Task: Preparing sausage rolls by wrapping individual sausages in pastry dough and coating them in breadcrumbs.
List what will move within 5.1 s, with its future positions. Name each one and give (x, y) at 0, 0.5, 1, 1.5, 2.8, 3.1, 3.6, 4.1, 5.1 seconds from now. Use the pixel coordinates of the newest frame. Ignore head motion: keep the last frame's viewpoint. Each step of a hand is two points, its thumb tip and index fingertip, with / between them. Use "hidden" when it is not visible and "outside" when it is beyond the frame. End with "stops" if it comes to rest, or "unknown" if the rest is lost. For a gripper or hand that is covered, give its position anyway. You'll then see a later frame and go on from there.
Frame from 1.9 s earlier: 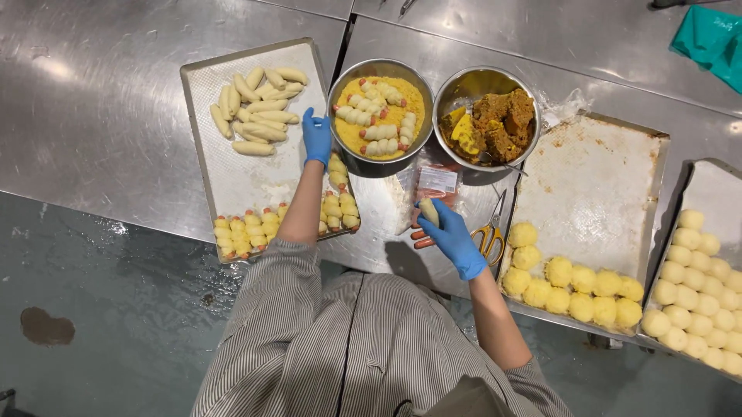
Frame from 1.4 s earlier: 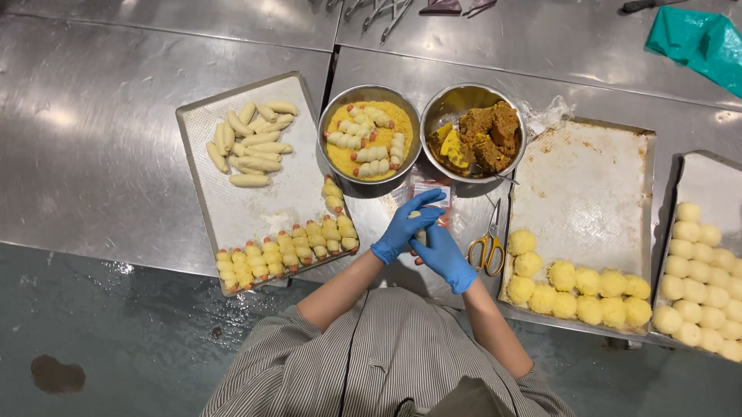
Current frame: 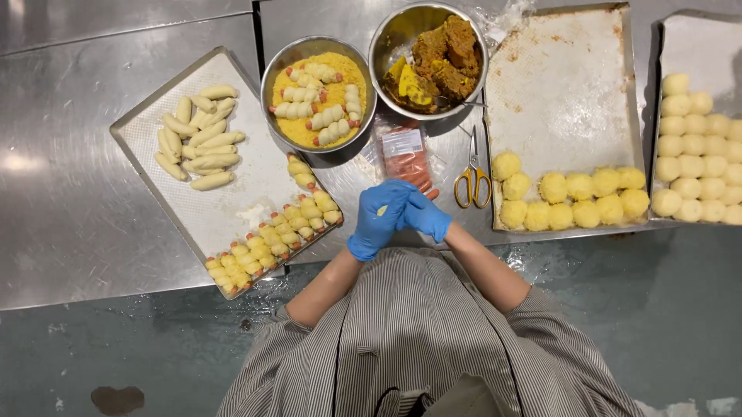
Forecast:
pale dough strip: (384, 211) (355, 200) (372, 203) (473, 167) (427, 134) (427, 150) (418, 156) (424, 164) (426, 169)
small pink sausage: hidden hidden hidden (415, 192) (419, 128) (426, 131) (415, 154) (426, 163) (412, 176)
clear plastic sausage packet: (405, 156) (405, 156) (405, 156) (413, 162) (392, 216) stops
left hand: (407, 190)/(406, 213) (271, 153)/(288, 190) (315, 153)/(321, 191) (410, 140)/(415, 128) (412, 144)/(415, 106) (414, 156)/(418, 130) (415, 162)/(411, 145) (413, 170)/(430, 163) (423, 188)/(415, 198)
right hand: (396, 211)/(388, 199) (388, 223)/(389, 214) (399, 219)/(397, 213) (462, 182)/(462, 177) (432, 138)/(431, 127) (434, 140)/(439, 141) (430, 160)/(435, 155) (435, 164)/(429, 156) (423, 177)/(419, 180)

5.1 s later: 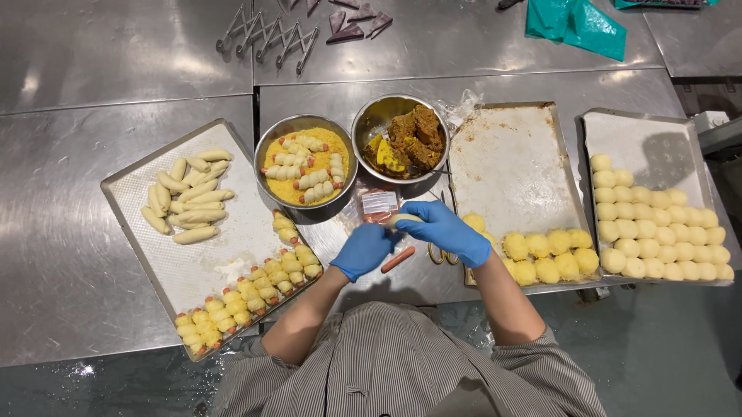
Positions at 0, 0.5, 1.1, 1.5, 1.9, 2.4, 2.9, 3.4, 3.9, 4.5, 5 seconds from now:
pale dough strip: (401, 220) (387, 232) (377, 203) (403, 274) (383, 198) (400, 209) (398, 231) (383, 233) (374, 233) (382, 214) (379, 210)
small pink sausage: (388, 227) (387, 220) (372, 190) (407, 282) (384, 194) (410, 201) (400, 227) (385, 234) (376, 229) (385, 210) (382, 207)
left hand: (399, 238)/(391, 249) (374, 222)/(383, 235) (366, 204)/(373, 216) (389, 283)/(392, 286) (382, 213)/(374, 213) (385, 213)/(405, 214) (407, 237)/(387, 207) (397, 244)/(401, 239) (389, 241)/(398, 237) (401, 222)/(398, 201) (394, 215)/(387, 190)
right hand: (399, 224)/(395, 228) (404, 293)/(402, 292) (393, 237)/(388, 203) (390, 250)/(380, 242) (391, 224)/(396, 213) (402, 241)/(404, 261) (398, 225)/(393, 218) (400, 226)/(398, 212) (398, 227)/(394, 213) (395, 216)/(395, 204) (391, 215)/(394, 204)

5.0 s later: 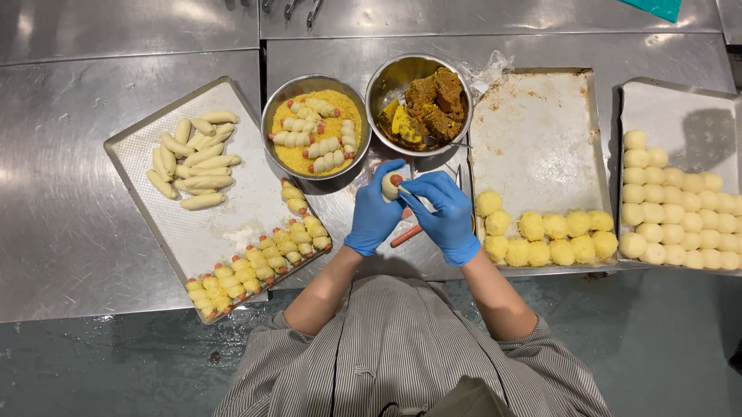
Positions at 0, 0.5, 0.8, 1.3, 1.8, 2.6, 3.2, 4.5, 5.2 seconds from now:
pale dough strip: (391, 186) (390, 187) (395, 190) (403, 186) (400, 199) (400, 220) (348, 178) (273, 165) (273, 165)
small pink sausage: (394, 183) (393, 182) (398, 185) (405, 181) (403, 192) (404, 212) (348, 178) (273, 165) (273, 165)
left hand: (406, 191)/(400, 164) (403, 195)/(399, 178) (409, 197)/(403, 177) (415, 196)/(408, 177) (419, 204)/(409, 184) (398, 206)/(415, 212) (362, 172)/(364, 169) (267, 182)/(248, 171) (190, 203)/(167, 203)
right hand: (403, 193)/(407, 181) (406, 199)/(405, 183) (406, 193)/(409, 183) (409, 196)/(415, 186) (408, 207)/(415, 192) (400, 208)/(388, 196) (402, 203)/(390, 172) (390, 219)/(381, 208) (404, 221)/(394, 209)

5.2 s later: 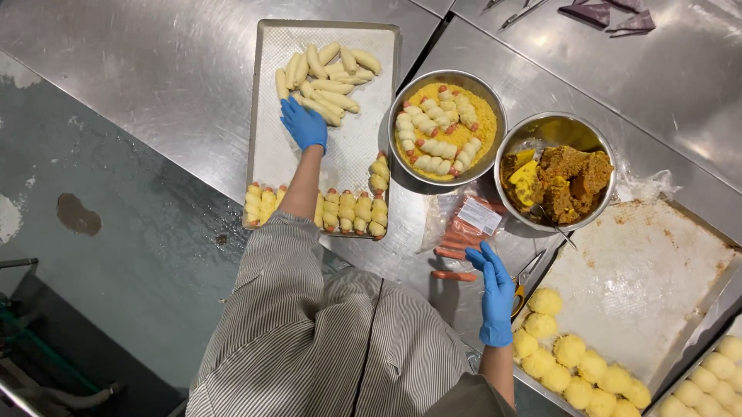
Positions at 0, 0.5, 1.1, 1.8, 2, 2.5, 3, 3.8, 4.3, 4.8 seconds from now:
pale dough strip: hidden hidden (318, 84) (471, 210) (475, 239) (469, 266) (466, 266) (460, 263) (446, 265) (451, 272)
left hand: (307, 108)/(289, 96) (325, 83)/(313, 72) (334, 84)/(322, 75) (457, 214)/(456, 195) (462, 239)/(467, 217) (467, 283)/(481, 270) (494, 295)/(502, 296) (479, 262)/(469, 282) (425, 179)/(404, 220) (442, 199)/(422, 236)
right hand: (487, 262)/(482, 244) (488, 270)/(485, 251) (491, 273)/(488, 254) (486, 254)/(501, 229) (486, 253)/(494, 231) (461, 290)/(485, 250) (449, 272)/(450, 265) (454, 269)/(453, 265) (452, 290)/(454, 285) (448, 289)/(444, 278)

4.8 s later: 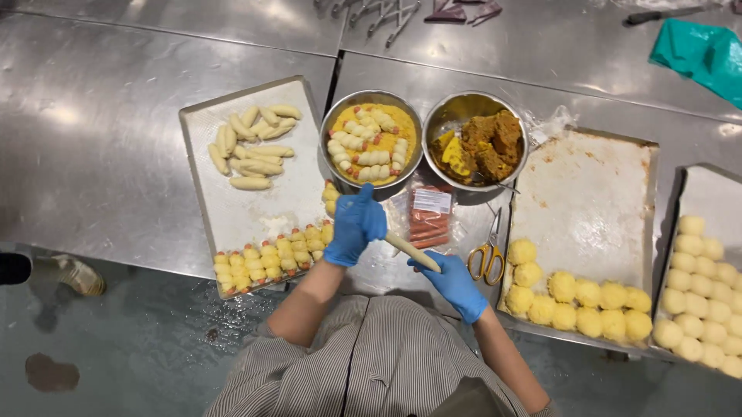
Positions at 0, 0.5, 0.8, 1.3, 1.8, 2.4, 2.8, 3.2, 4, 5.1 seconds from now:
pale dough strip: (408, 249) (437, 254) (512, 253) (497, 245) (491, 238) (489, 236) (484, 236) (475, 244) (469, 253) (446, 232)
small pink sausage: hidden hidden (445, 258) (466, 210) (484, 231) (484, 226) (472, 231) (470, 242) (457, 280) (447, 224)
left hand: (365, 187)/(363, 225) (454, 235)/(459, 254) (452, 255)/(447, 249) (467, 220)/(472, 200) (476, 244)/(498, 229) (477, 230)/(489, 206) (476, 235)/(481, 221) (462, 241)/(464, 261) (464, 276)/(456, 285) (434, 223)/(448, 241)
right hand: (418, 268)/(411, 261) (424, 267)/(423, 260) (503, 257)/(501, 252) (488, 247)/(500, 241) (494, 241)/(502, 246) (490, 246)/(500, 248) (484, 246)/(495, 241) (483, 251)/(475, 229) (469, 242)/(466, 243) (437, 278)/(426, 274)

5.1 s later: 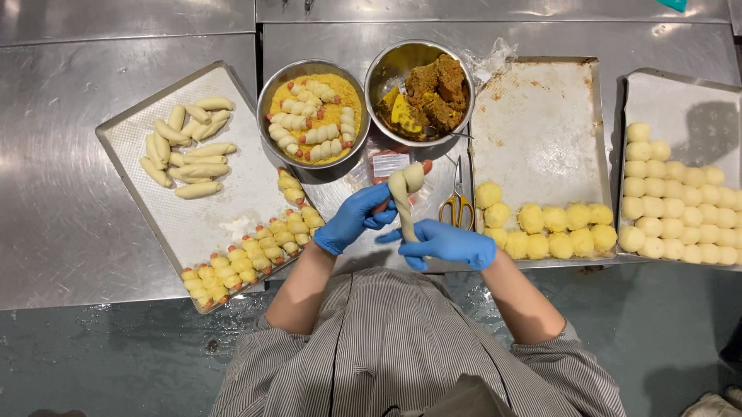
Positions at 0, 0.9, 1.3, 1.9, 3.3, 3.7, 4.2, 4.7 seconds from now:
pale dough strip: (402, 195) (407, 177) (426, 270) (400, 229) (399, 195) (404, 195) (410, 194) (411, 192)
small pink sausage: (402, 185) (410, 172) (430, 273) (407, 234) (402, 189) (406, 189) (413, 185) (415, 186)
left hand: (386, 188)/(405, 203) (400, 206)/(404, 185) (404, 269)/(415, 262) (419, 255)/(423, 234) (416, 199)/(403, 149) (423, 196)/(413, 164) (425, 194)/(415, 180) (425, 199)/(417, 183)
right hand: (403, 242)/(392, 241) (409, 207)/(403, 212) (416, 243)/(408, 249) (403, 222)/(397, 203) (412, 205)/(414, 183) (415, 202)/(418, 184) (416, 192)/(424, 188) (414, 202)/(417, 193)

